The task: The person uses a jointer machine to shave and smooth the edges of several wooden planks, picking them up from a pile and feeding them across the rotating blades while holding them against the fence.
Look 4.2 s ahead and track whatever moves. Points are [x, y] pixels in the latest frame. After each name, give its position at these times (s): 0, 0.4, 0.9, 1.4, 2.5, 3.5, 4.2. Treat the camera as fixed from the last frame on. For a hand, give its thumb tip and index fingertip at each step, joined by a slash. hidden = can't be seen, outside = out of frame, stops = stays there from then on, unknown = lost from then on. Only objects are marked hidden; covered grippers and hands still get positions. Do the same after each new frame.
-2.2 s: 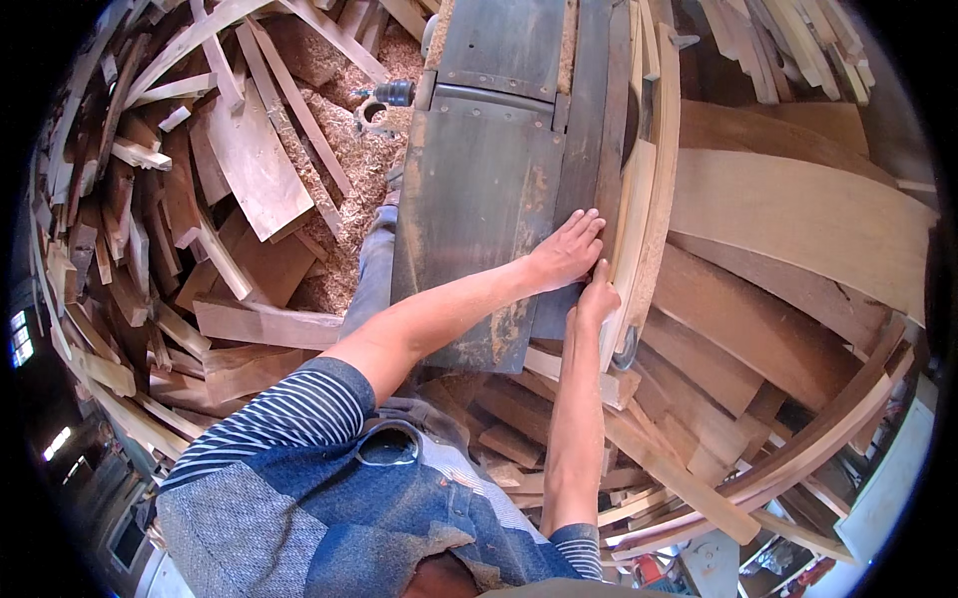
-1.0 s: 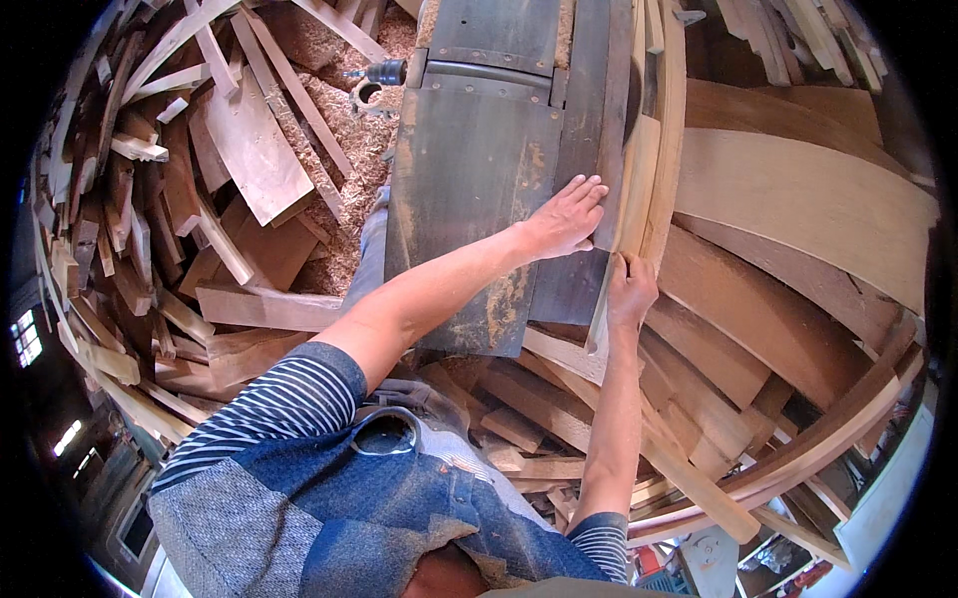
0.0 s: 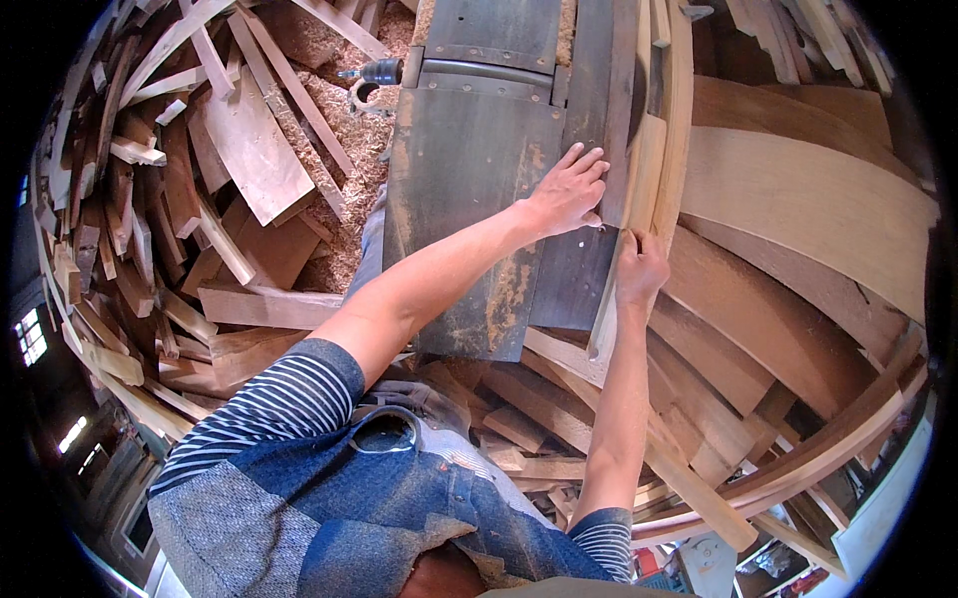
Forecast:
dark brown wooden strip: [620, 103] [620, 97] [622, 88] [622, 79] [614, 34] stops
left hand: [591, 221]/[597, 184] [594, 211]/[599, 173] [597, 197]/[600, 160] [600, 181]/[603, 144] [557, 196]/[559, 197] [270, 383]/[265, 377] [141, 356]/[148, 361]
right hand: [630, 232]/[633, 233] [633, 221]/[635, 222] [636, 208]/[638, 208] [638, 194]/[641, 197] [711, 322]/[707, 323] [470, 391]/[476, 387] [406, 357]/[414, 350]

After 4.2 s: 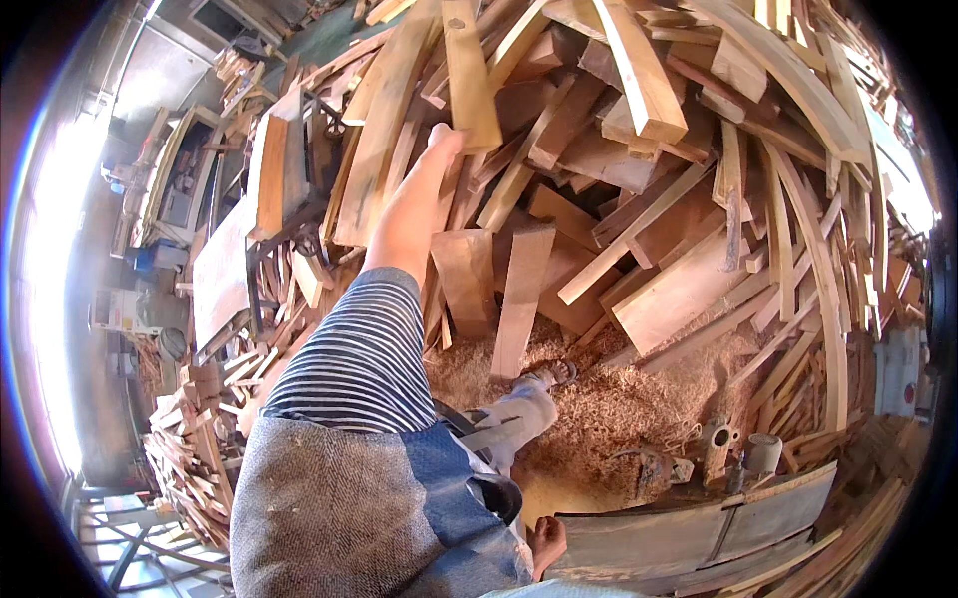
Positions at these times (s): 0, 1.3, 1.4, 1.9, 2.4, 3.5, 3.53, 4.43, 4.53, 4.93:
wide pale plank with a dark knot: [469, 67] [544, 447] [560, 485] [559, 544] [562, 554] stops
left hand: [473, 130]/[460, 134] [478, 476]/[501, 453] [489, 504]/[513, 484] [480, 552]/[505, 537] [487, 547]/[498, 535] [504, 571]/[560, 561] [488, 569]/[546, 566] [456, 552]/[511, 569] [457, 549]/[509, 568] [468, 554]/[513, 571]
right hand: [542, 518]/[545, 519] [489, 506]/[490, 488] [494, 519]/[499, 499] [476, 557]/[502, 544] [469, 559]/[497, 561] [458, 560]/[472, 558] [460, 561]/[473, 557] [469, 568]/[479, 556] stops

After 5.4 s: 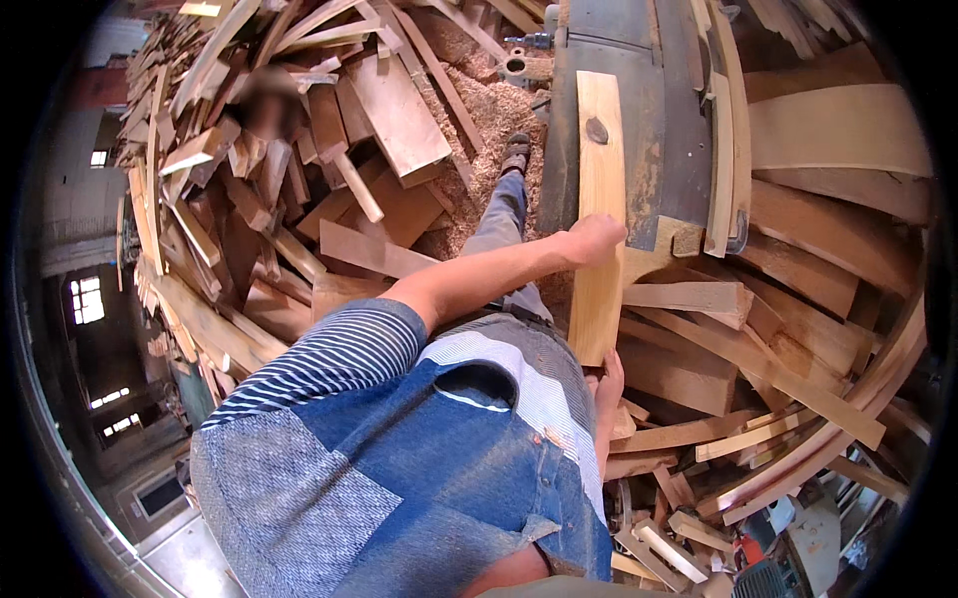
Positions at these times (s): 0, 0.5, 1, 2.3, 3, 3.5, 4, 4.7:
wide pale plank with a dark knot: [602, 214] [603, 212] [597, 193] [612, 48] outside [608, 53] [604, 179] [610, 121]
left hand: [602, 249]/[606, 243] [599, 251]/[626, 189] [617, 192]/[585, 153] [505, 201]/[493, 183] [496, 192]/[487, 175] [551, 157]/[537, 142] [622, 171]/[602, 152] [623, 112]/[610, 102]
right hand: [609, 349]/[600, 336] [606, 347]/[601, 335] [600, 349]/[615, 322] [624, 135]/[640, 101] [623, 24]/[632, 0] [623, 159]/[637, 118] [588, 326]/[612, 289] [597, 254]/[623, 216]

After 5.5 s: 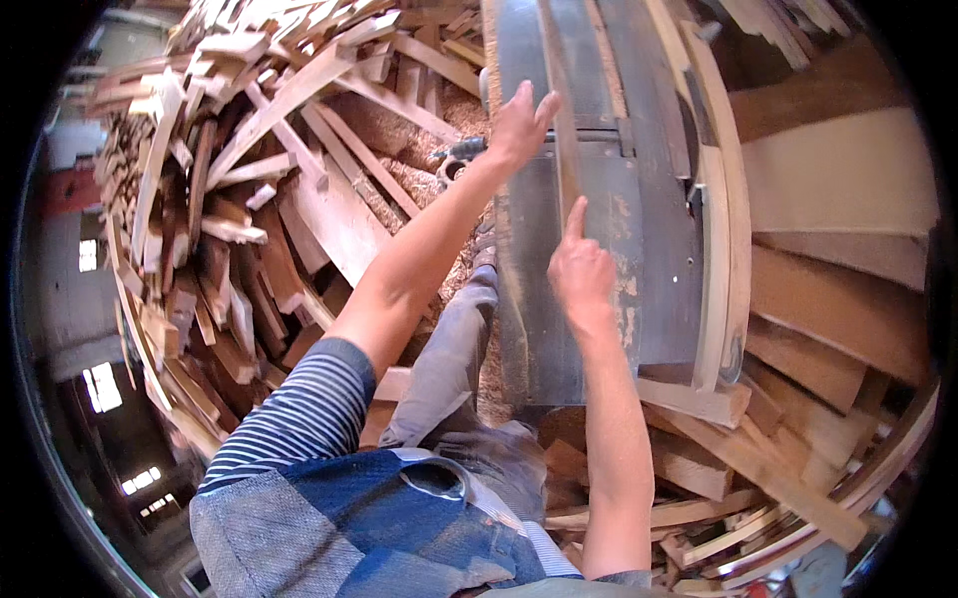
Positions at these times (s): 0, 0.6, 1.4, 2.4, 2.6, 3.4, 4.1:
wide pale plank with a dark knot: [563, 120] [550, 39] [561, 238] [599, 377] [577, 350] [576, 227] [562, 82]
left hand: [554, 108]/[531, 103] [461, 321]/[449, 309] [557, 285]/[579, 265] [596, 413]/[570, 370] [600, 353]/[574, 318] [596, 189]/[577, 167] [450, 332]/[439, 316]
right hand: [572, 250]/[589, 201] [580, 101]/[593, 65] [600, 380]/[566, 372] [588, 496]/[616, 462] [568, 477]/[592, 450] [578, 373]/[601, 329] [589, 178]/[606, 130]

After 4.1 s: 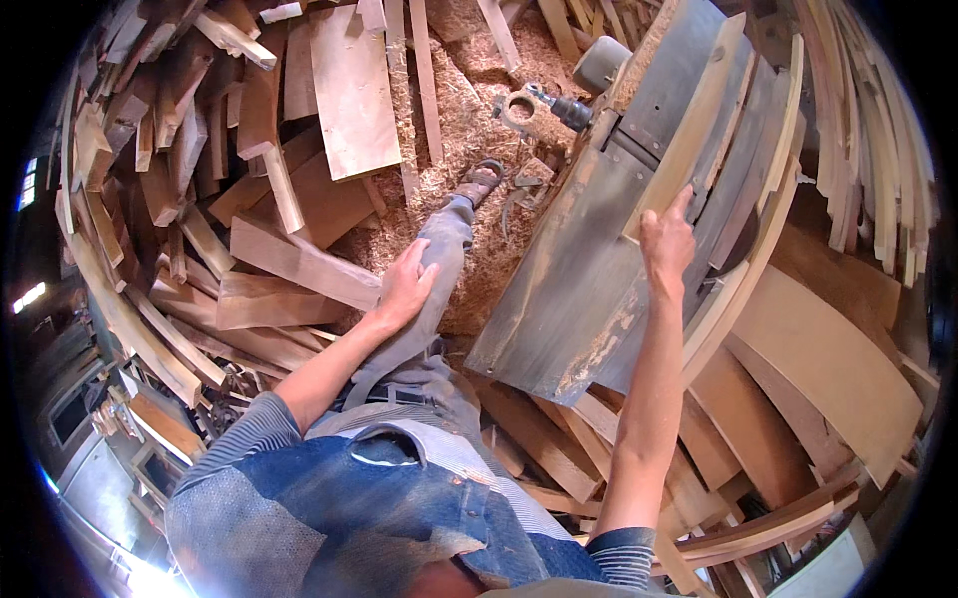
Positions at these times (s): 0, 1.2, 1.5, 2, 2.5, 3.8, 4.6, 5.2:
wide pale plank with a dark knot: [693, 129] [567, 359] [524, 354] [448, 323] [503, 352] [479, 330] [521, 321] [490, 361]
narrow light wooden stick: [708, 317] [708, 317] [708, 317] [675, 341] [612, 415] [721, 334] [620, 407] [618, 405]
left hand: [436, 269]/[428, 245] [568, 294]/[600, 313] [519, 326]/[541, 298] [410, 270]/[445, 257] [504, 307]/[520, 294] [472, 282]/[495, 275] [513, 290]/[525, 289] [501, 314]/[527, 335]
right hand: [654, 217]/[692, 191] [560, 460]/[546, 442] [616, 418]/[631, 414] [627, 393]/[621, 395] [550, 450]/[545, 447] [692, 395]/[684, 387] [573, 449]/[562, 438] [572, 447]/[559, 434]

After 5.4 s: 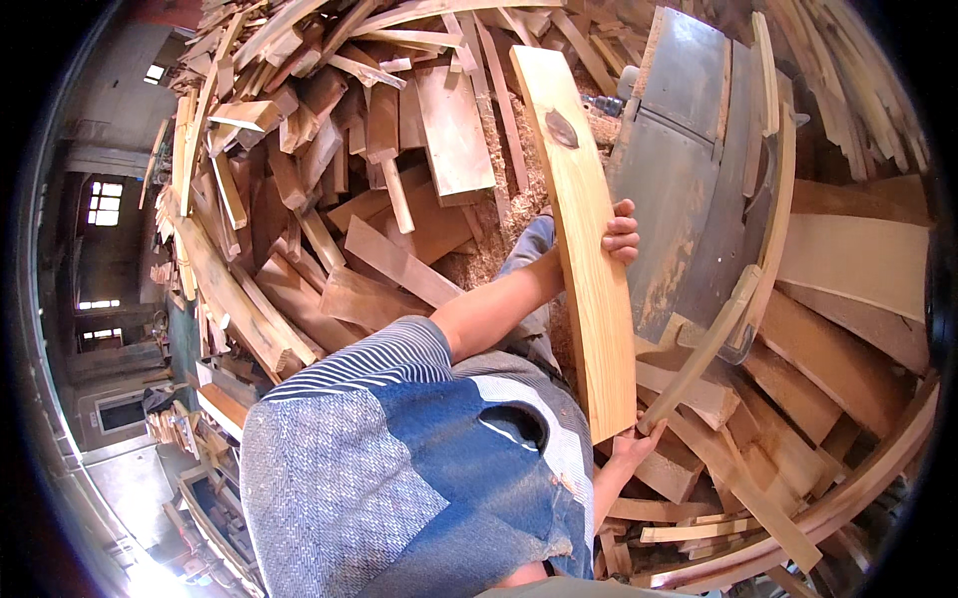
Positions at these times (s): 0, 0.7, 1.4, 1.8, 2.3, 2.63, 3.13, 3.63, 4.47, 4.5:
wide pale plank with a dark knot: [588, 239] [586, 246] [585, 246] [584, 249] [566, 247] [553, 236] [565, 241] stops
narrow light wooden stick: [705, 351] [705, 347] [711, 339] [728, 309] [729, 292] stops
narrow yellowish wooden stick: [700, 529] [700, 529] [700, 529] [700, 529] [700, 529] [700, 529] [702, 530] [669, 526] stops
left hand: [606, 206]/[627, 204] [605, 208]/[627, 207] [561, 192]/[600, 210] [568, 197]/[602, 218] [551, 196]/[562, 208] [549, 190]/[560, 201] [574, 215]/[561, 221] [568, 221]/[556, 225] [579, 224]/[556, 225] [576, 222]/[554, 224]
right hand: [666, 420]/[649, 413] [663, 417]/[650, 409] [673, 407]/[658, 400] [700, 380]/[685, 375] [674, 429]/[666, 423] [664, 494]/[662, 489] [673, 524]/[667, 524] [604, 516]/[592, 511] [599, 527]/[585, 527] [606, 527]/[591, 527]

